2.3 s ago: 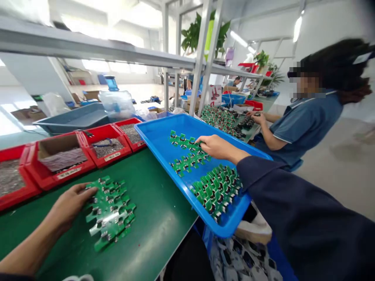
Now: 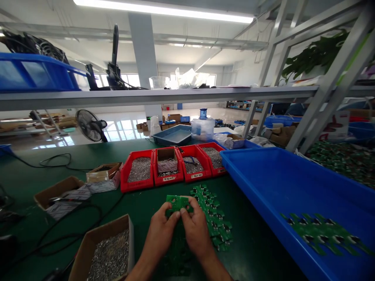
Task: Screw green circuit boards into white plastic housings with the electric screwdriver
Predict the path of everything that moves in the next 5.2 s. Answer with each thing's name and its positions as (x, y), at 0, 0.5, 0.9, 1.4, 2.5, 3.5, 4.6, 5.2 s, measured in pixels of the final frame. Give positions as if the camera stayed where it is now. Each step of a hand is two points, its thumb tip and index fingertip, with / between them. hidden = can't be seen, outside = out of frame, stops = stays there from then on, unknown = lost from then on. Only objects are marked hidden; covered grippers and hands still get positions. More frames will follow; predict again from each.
green circuit board panel: (178, 226) (185, 219) (181, 213) (187, 208) (176, 211) (180, 218) hidden hidden
green circuit board panel: (211, 215) (211, 215) (211, 215) (211, 215) (211, 215) (205, 209) (173, 230) (180, 217)
left hand: (181, 210)/(180, 213) (186, 216)/(183, 211) (185, 214)/(184, 213) (186, 217)/(185, 213) (168, 221)/(171, 212) (174, 232)/(176, 214) (175, 207)/(180, 206) (184, 219)/(185, 215)
right hand: (181, 207)/(180, 200) (189, 200)/(189, 192) (181, 209)/(184, 198) (188, 203)/(191, 193) (180, 217)/(179, 209) (206, 209)/(210, 196) (179, 206)/(179, 198) (192, 195)/(194, 188)

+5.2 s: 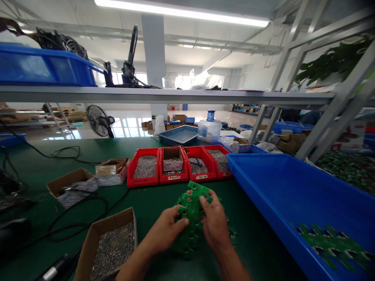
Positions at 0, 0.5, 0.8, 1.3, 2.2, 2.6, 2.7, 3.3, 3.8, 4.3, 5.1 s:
green circuit board panel: (192, 215) (189, 208) (183, 214) (186, 218) (158, 221) (158, 221) (158, 221) (158, 221) hidden hidden hidden
green circuit board panel: (229, 230) (229, 230) (229, 230) (214, 214) (191, 227) (188, 227) (189, 226) (189, 211) (184, 218) (185, 220) (163, 216)
green circuit board panel: hidden hidden hidden hidden (221, 219) (221, 219) (221, 219) (221, 219) (221, 219) (220, 224) (210, 216)
left hand: (190, 218)/(191, 214) (184, 212)/(188, 208) (172, 216)/(176, 204) (170, 223)/(175, 204) (187, 210)/(185, 207) (185, 209)/(184, 212) (187, 211)/(185, 209) (186, 213)/(185, 208) (170, 216)/(173, 205) (173, 211)/(175, 204) (194, 222)/(189, 216)
right hand: (200, 195)/(201, 188) (185, 208)/(187, 199) (187, 211)/(190, 198) (208, 212)/(213, 200) (189, 205)/(188, 199) (187, 204)/(187, 201) (190, 202)/(190, 199) (186, 208)/(189, 199) (201, 206)/(206, 194) (212, 212)/(214, 204) (206, 197)/(201, 191)

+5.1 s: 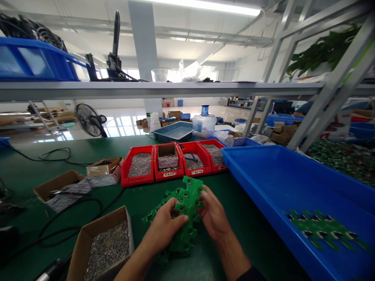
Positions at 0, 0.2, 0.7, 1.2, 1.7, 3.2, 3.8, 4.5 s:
green circuit board panel: (187, 215) hidden (178, 216) hidden (183, 207) (192, 229) (192, 227) (189, 227)
left hand: (189, 216)/(185, 211) (189, 212)/(186, 206) (182, 204)/(181, 215) (186, 208)/(187, 206) (184, 209)/(184, 205) (192, 229)/(191, 231) (195, 230)/(195, 232) (192, 228)/(195, 224)
right hand: (201, 191)/(196, 186) (193, 195)/(190, 189) (184, 202)/(183, 196) (193, 196)/(199, 181) (182, 202)/(184, 195) (206, 195)/(203, 197) (198, 199)/(196, 204) (204, 200)/(205, 199)

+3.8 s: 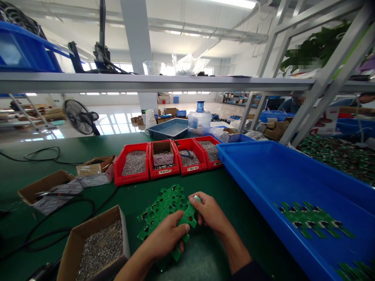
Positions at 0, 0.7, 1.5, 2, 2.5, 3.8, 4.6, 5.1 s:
green circuit board panel: (184, 226) (183, 226) (183, 221) (179, 230) (177, 218) (184, 218) (182, 232) (181, 236)
left hand: (190, 226)/(190, 228) (187, 224)/(190, 220) (189, 213)/(189, 213) (189, 215)/(186, 213) (186, 214)/(187, 209) (180, 225)/(184, 216) (188, 223)/(188, 216) (188, 218)/(189, 212)
right hand: (193, 195)/(192, 200) (199, 196)/(200, 195) (183, 204)/(184, 207) (202, 201)/(202, 195) (181, 206)/(176, 201) (197, 200)/(197, 187) (201, 199)/(196, 187) (191, 204)/(188, 204)

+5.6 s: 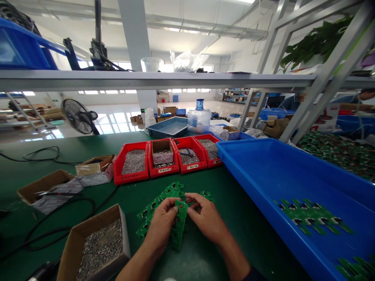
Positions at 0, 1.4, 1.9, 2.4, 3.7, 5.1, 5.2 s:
green circuit board panel: (156, 209) (156, 209) (156, 209) (156, 209) (166, 211) (199, 229) (197, 231)
green circuit board panel: (179, 224) (186, 212) (191, 209) (192, 210) hidden hidden hidden
left hand: (181, 207)/(182, 203) (190, 210)/(190, 210) (192, 226)/(193, 200) (182, 228)/(188, 201) (174, 222)/(178, 210) (194, 224)/(193, 231) (193, 224)/(191, 232)
right hand: (189, 209)/(184, 196) (186, 202)/(183, 196) (188, 199)/(185, 198) (196, 195)/(194, 197) (193, 218)/(190, 205) (196, 193)/(192, 194) (195, 195)/(191, 195)

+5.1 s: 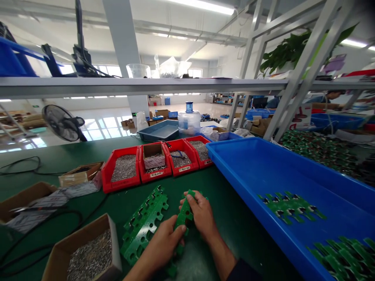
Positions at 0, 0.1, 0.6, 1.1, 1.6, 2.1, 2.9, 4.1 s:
green circuit board panel: (180, 228) (179, 230) (177, 231) (176, 223) (173, 220) (169, 220) hidden hidden
green circuit board strip: (146, 228) (146, 228) (146, 228) (146, 228) (146, 228) (146, 228) (155, 205) (176, 216)
left hand: (186, 225)/(185, 233) (185, 225)/(184, 234) (186, 223)/(185, 229) (182, 226)/(185, 214) (177, 221)/(179, 203) (179, 228)/(180, 207) (157, 218)/(159, 201) (175, 218)/(177, 221)
right hand: (187, 194)/(183, 195) (186, 196)/(183, 196) (184, 200)/(181, 198) (184, 201)/(185, 188) (184, 201)/(184, 190) (174, 212)/(168, 204) (184, 203)/(183, 192) (189, 201)/(186, 188)

